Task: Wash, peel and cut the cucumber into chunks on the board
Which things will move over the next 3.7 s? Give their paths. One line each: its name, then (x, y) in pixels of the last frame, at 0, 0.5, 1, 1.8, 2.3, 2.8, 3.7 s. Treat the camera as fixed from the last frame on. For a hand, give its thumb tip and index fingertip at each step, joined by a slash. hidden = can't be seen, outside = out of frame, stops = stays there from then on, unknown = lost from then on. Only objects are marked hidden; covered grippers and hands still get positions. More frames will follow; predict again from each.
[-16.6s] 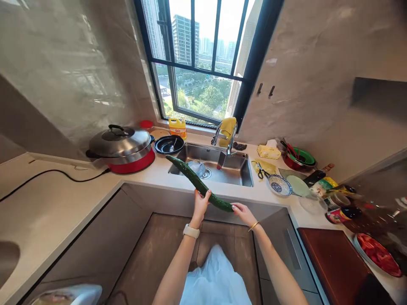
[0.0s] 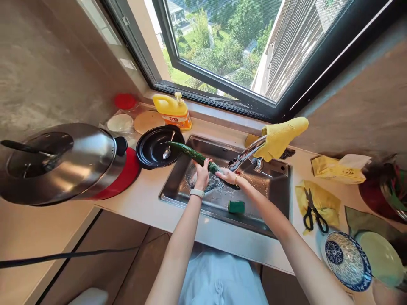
long green cucumber: (203, 161) (208, 157) (195, 152) (243, 186) (215, 160) (214, 161) (237, 191)
left hand: (208, 158)/(201, 156) (219, 159)/(211, 157) (203, 151)/(194, 150) (231, 160)/(234, 160) (217, 156)/(217, 158) (216, 153)/(217, 158) (245, 198)/(238, 195)

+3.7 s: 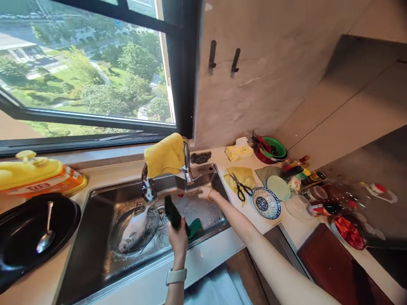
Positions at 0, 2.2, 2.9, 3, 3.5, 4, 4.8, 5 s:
long green cucumber: (174, 215) (161, 290) hidden hidden hidden hidden hidden hidden
left hand: (183, 217)/(178, 218) (175, 272)/(161, 270) unknown

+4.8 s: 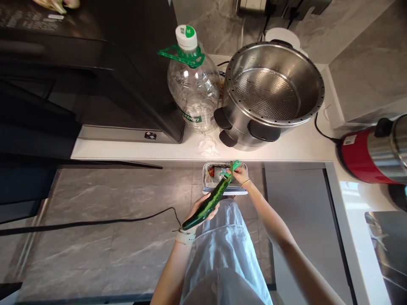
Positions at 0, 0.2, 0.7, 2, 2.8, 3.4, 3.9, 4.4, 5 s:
long green cucumber: (208, 204) (204, 203) (199, 204) (199, 199) (198, 203) (202, 201) (205, 200) (199, 200) (195, 205)
green vegetable peeler: (231, 169) (233, 168) (240, 175) (236, 170) (237, 172) (210, 199) (223, 183) (238, 170) (244, 177)
left hand: (211, 193)/(218, 203) (205, 194)/(213, 203) (200, 194)/(208, 204) (202, 194)/(204, 200) (198, 197)/(202, 205) unknown
right hand: (226, 171)/(228, 174) (230, 169)/(238, 174) (235, 173)/(237, 180) (232, 169)/(237, 172) (241, 176)/(242, 175) (210, 193)/(213, 205) (221, 179)/(225, 189) (235, 168)/(237, 174) (242, 172)/(240, 180)

